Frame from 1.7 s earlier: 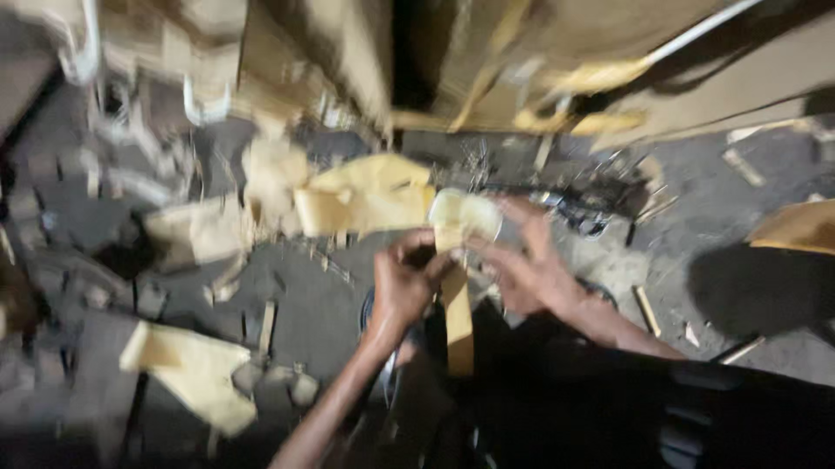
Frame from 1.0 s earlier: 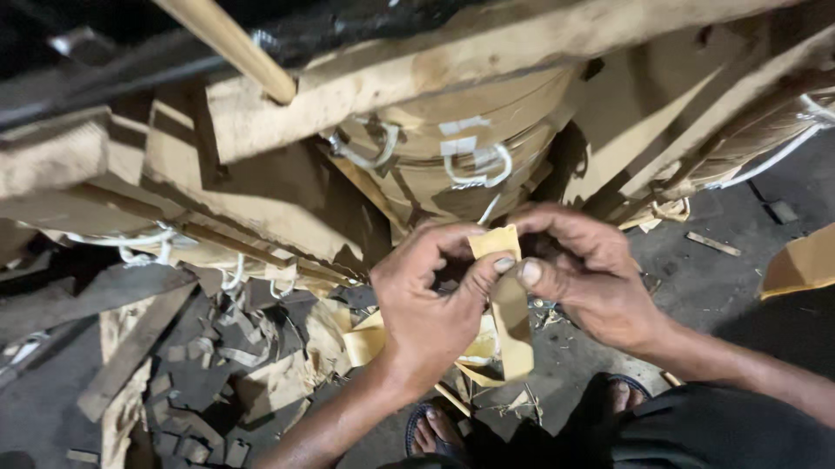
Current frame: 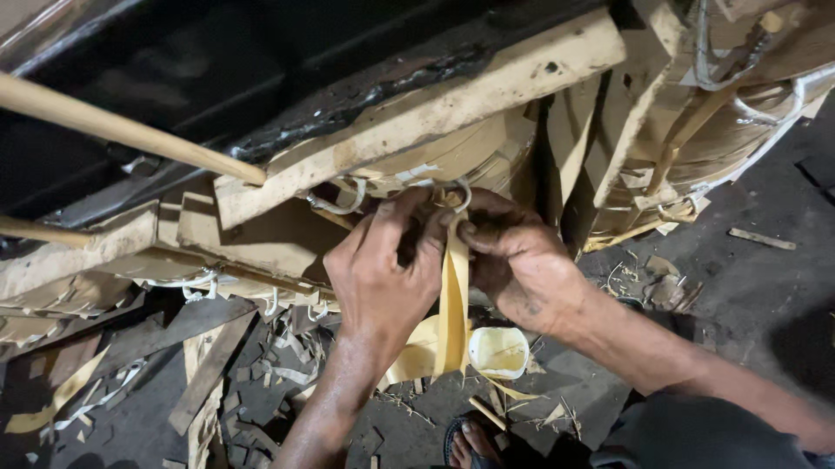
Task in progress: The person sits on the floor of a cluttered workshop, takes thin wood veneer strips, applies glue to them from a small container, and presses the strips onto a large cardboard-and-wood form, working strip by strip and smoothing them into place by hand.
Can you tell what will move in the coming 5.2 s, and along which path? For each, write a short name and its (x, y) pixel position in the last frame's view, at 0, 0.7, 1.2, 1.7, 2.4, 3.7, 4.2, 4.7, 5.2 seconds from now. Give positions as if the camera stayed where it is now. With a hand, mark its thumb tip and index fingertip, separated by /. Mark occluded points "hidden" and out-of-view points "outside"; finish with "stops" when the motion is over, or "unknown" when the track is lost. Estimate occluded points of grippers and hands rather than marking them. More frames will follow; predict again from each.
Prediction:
folded tan strip: (453, 293) (492, 266) (492, 263) (515, 284) (488, 187) (444, 214) (440, 207) (454, 237) (446, 234)
left hand: (438, 214)/(422, 190) (449, 250)/(449, 232) (460, 220)/(433, 204) (438, 231)/(438, 201) (433, 214)/(429, 210) (455, 247)/(432, 225) (479, 258)/(456, 235) (471, 275)/(442, 231) (445, 251)/(438, 259)
right hand: (470, 228)/(448, 200) (476, 227)/(470, 215) (480, 226)/(482, 220) (501, 233)/(506, 236) (477, 206)/(457, 173) (472, 228)/(430, 195) (459, 202)/(434, 189) (444, 203)/(424, 191) (439, 212)/(428, 209)

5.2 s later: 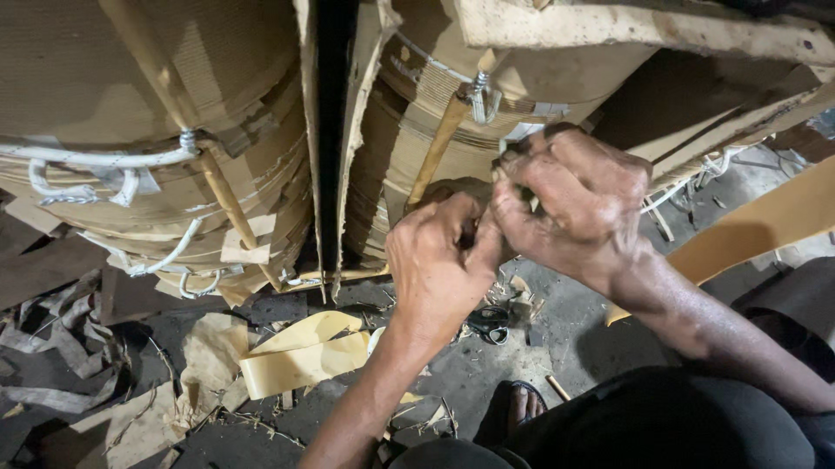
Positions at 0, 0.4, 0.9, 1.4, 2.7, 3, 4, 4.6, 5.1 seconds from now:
folded tan strip: (511, 198) (507, 194) (540, 196) (577, 184) (538, 153) (515, 177) (501, 183) (471, 204) (474, 189)
left hand: (493, 217)/(471, 226) (488, 221)/(464, 232) (489, 186)/(510, 176) (526, 184)/(535, 164) (516, 190)/(499, 181) (512, 204)/(499, 169) (514, 219)/(525, 206) (499, 210)/(480, 188) (476, 184)/(472, 202)
right hand: (507, 173)/(514, 164) (531, 191)/(530, 143) (527, 164)/(549, 155) (568, 192)/(611, 160) (560, 198)/(586, 151) (529, 236)/(521, 169) (522, 170)/(533, 148) (525, 173)/(543, 153) (528, 188)/(531, 173)

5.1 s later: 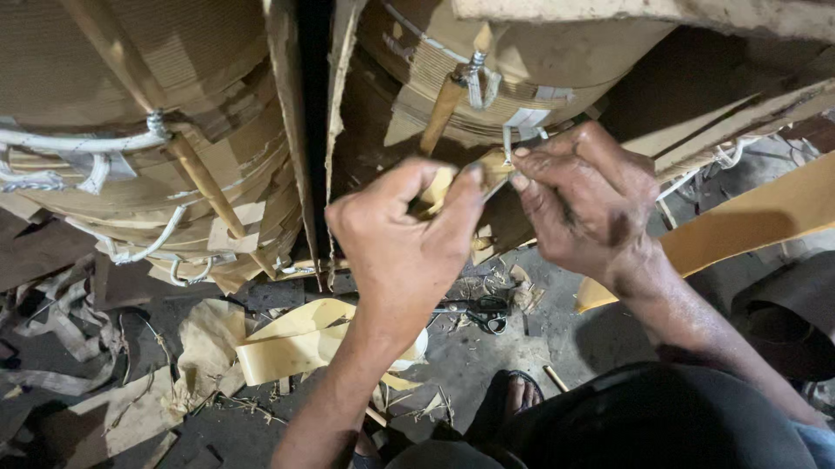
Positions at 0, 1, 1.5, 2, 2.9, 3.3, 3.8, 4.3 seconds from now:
folded tan strip: (467, 177) (565, 137) (548, 141) (513, 177) (515, 183) (489, 188) (482, 183) (530, 143)
left hand: (468, 172)/(464, 191) (506, 173)/(525, 147) (495, 176)/(517, 148) (497, 198)/(482, 177) (509, 219)/(507, 212) (492, 243)/(457, 214) (461, 208)/(450, 199) (541, 157)/(519, 156)
right hand: (525, 176)/(528, 160) (572, 164)/(607, 138) (531, 212)/(552, 156) (513, 220)/(513, 171) (538, 177)/(535, 153) (529, 161)/(542, 146) (522, 167)/(529, 152) (534, 163)/(547, 158)

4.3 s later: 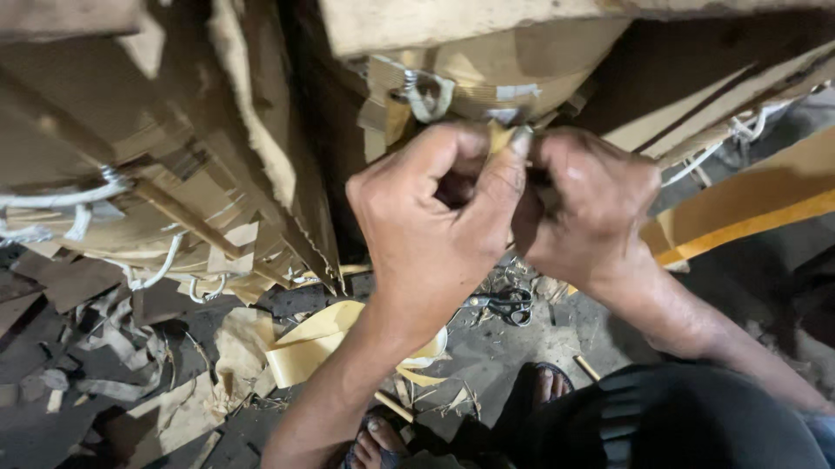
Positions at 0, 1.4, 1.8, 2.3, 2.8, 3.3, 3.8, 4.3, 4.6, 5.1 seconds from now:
folded tan strip: (500, 138) (467, 175) hidden hidden hidden (474, 187) (482, 184) (491, 180) (495, 148) (488, 163)
left hand: (506, 154)/(486, 155) (454, 160)/(488, 138) (460, 174)/(486, 149) unknown
right hand: (511, 158)/(523, 151) (498, 230)/(503, 151) (533, 205)/(544, 133) (484, 324)/(470, 309) (440, 361)/(424, 347) (480, 271)/(494, 236) (507, 191)/(526, 167) (518, 156)/(530, 150) (525, 149)/(581, 88) (559, 186)/(571, 174)

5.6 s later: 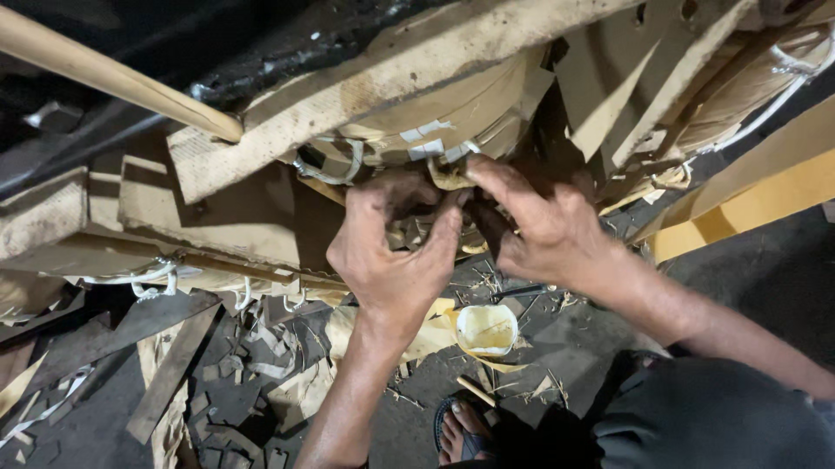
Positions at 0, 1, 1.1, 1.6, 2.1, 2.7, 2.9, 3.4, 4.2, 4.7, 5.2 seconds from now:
folded tan strip: (450, 175) (455, 186) (456, 186) (436, 191) hidden hidden hidden hidden hidden hidden hidden
long curled tan strip: (433, 334) (433, 334) (433, 334) (433, 334) (433, 334) (433, 334) (433, 334) (409, 335) (432, 366) (462, 337) (462, 337)
short tan strip: hidden hidden hidden hidden hidden hidden hidden hidden (622, 303) (591, 333) (582, 342)
left hand: (449, 198)/(418, 184) (440, 219)/(434, 180) (445, 208)/(441, 174) (402, 228)/(398, 235) (451, 335)/(448, 310) (501, 409)/(512, 383) (545, 403)/(554, 368) (565, 390)/(552, 355) (476, 399)/(479, 379) (534, 343)/(534, 328) (531, 334)/(523, 326)
right hand: (493, 214)/(480, 166) (505, 284)/(472, 195) (532, 296)/(484, 206) (617, 292)/(597, 248) (677, 280)/(669, 247) (572, 375)/(550, 361) (575, 395)/(552, 349) (601, 376)/(586, 340) (661, 293)/(658, 281) (658, 326)/(659, 312) (652, 345)/(654, 336)

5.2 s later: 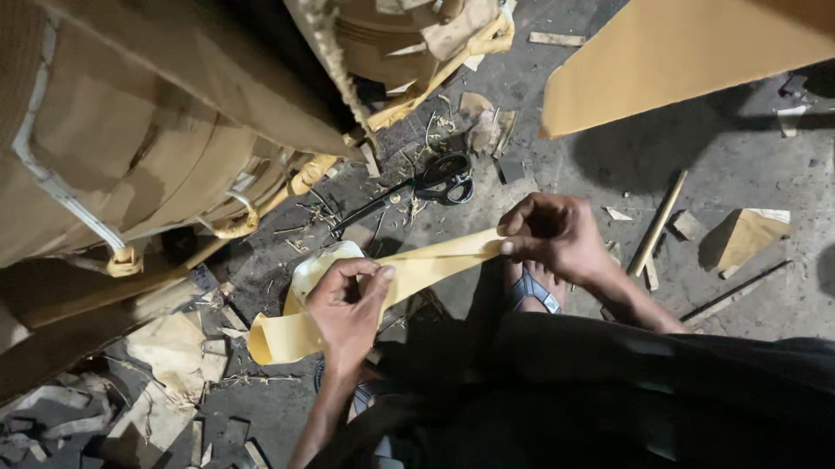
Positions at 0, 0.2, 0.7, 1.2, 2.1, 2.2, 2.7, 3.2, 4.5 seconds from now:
short tan strip: (441, 261) (445, 251) (456, 250) (480, 265) (469, 251) (469, 256) (458, 271) (425, 274) (429, 308)
left hand: (384, 272)/(372, 265) (377, 270)/(360, 253) (381, 279)/(369, 250) (457, 285)/(453, 269) (413, 287)/(403, 281) (412, 287)/(397, 279) (413, 310)/(385, 252) (441, 282)/(415, 249) (428, 266)/(436, 275)
right hand: (511, 238)/(511, 228) (523, 227)/(526, 192) (542, 212)/(534, 198) (500, 254)/(493, 237) (525, 219)/(519, 201) (526, 220)/(519, 200) (519, 231)/(511, 214) (483, 256)/(482, 244) (456, 259)/(444, 242)

